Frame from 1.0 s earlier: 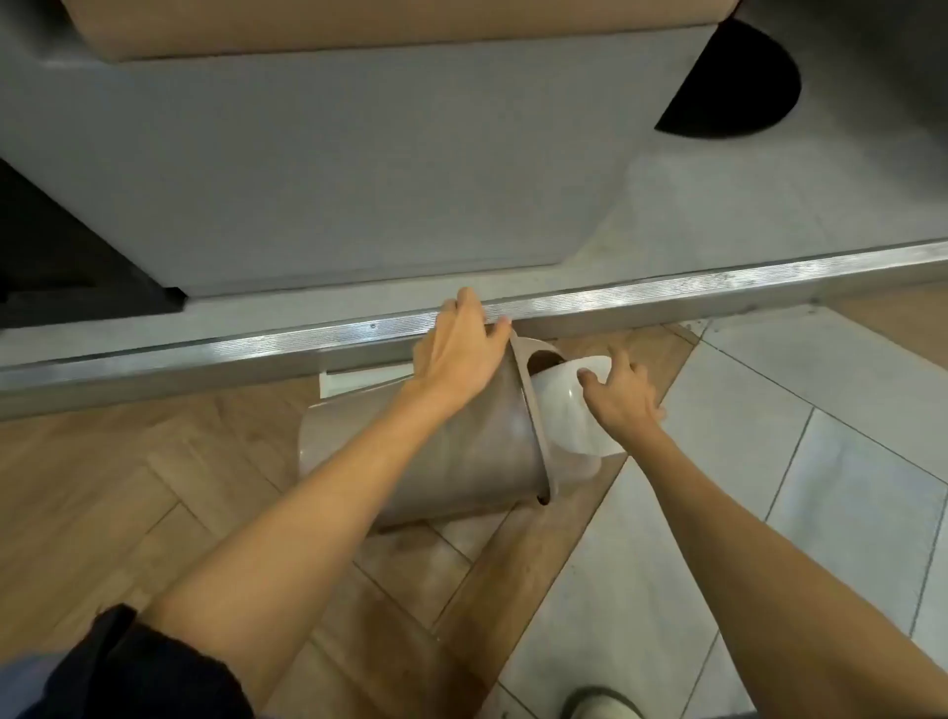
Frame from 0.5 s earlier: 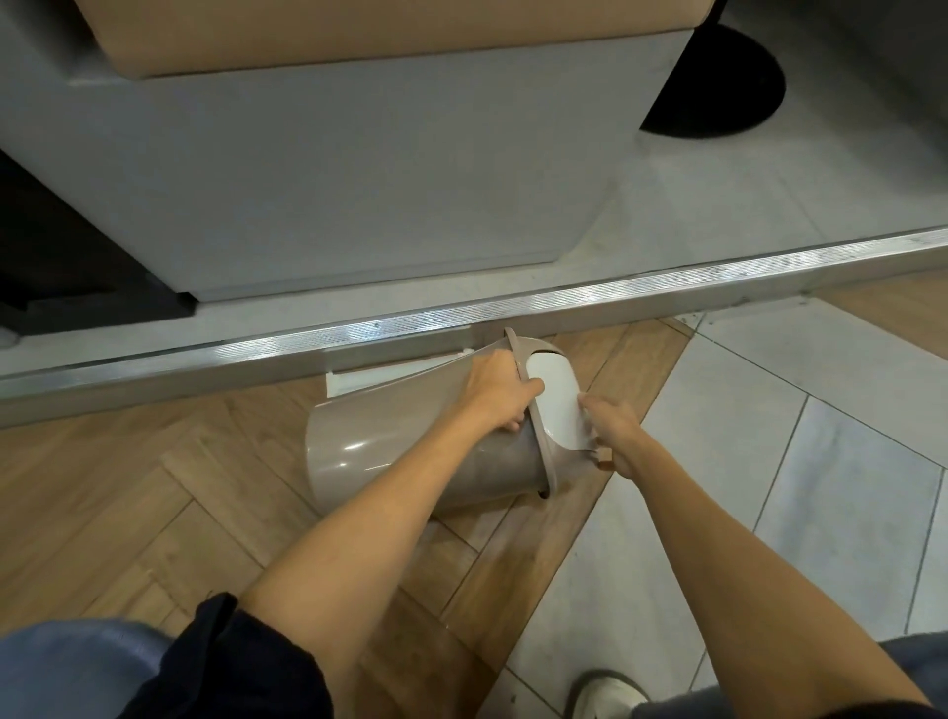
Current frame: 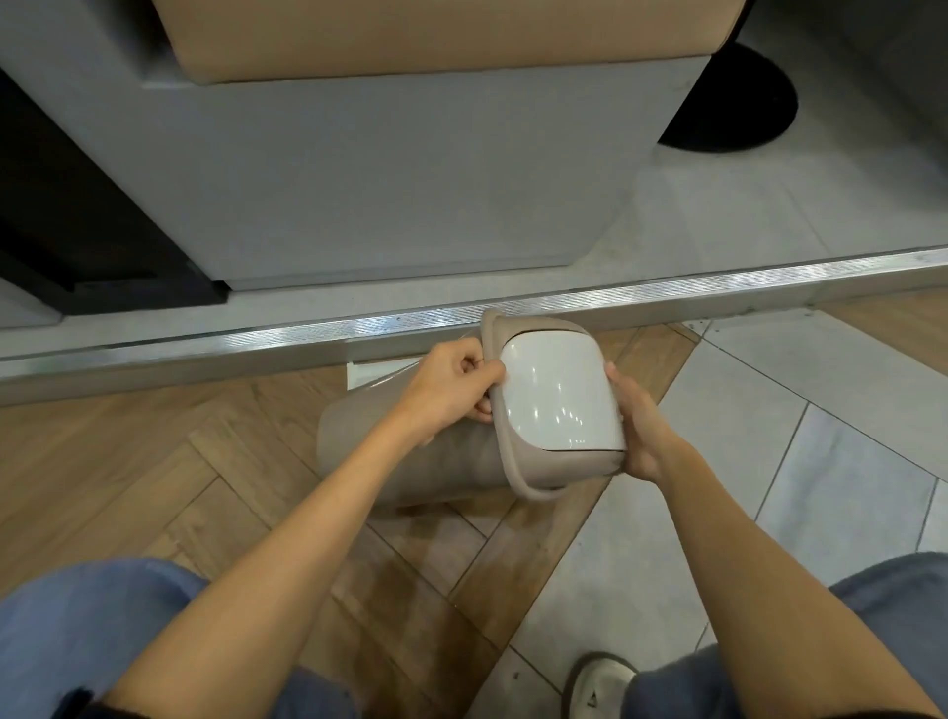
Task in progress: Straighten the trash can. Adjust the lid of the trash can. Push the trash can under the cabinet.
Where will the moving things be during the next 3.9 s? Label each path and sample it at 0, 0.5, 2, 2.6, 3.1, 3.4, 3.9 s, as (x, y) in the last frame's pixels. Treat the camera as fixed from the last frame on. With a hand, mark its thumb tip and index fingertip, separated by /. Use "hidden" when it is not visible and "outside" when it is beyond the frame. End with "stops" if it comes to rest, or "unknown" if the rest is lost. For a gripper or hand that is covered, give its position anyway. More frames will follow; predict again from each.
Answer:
taupe trash can with white swing lid: (486, 418) (513, 418) (445, 449) (428, 459) (431, 438) (435, 415) (427, 445)
left hand: (497, 370)/(486, 379) (418, 399)/(420, 408) (400, 398)/(394, 371) (364, 449)/(329, 416) (359, 432)/(324, 399) (365, 410)/(331, 383) (343, 417)/(329, 402)
right hand: (604, 364)/(573, 390) (590, 322)/(565, 356) (497, 306)/(513, 291) (457, 364)/(485, 323) (470, 418)/(505, 371) (490, 378)/(509, 360) (473, 383)/(494, 359)

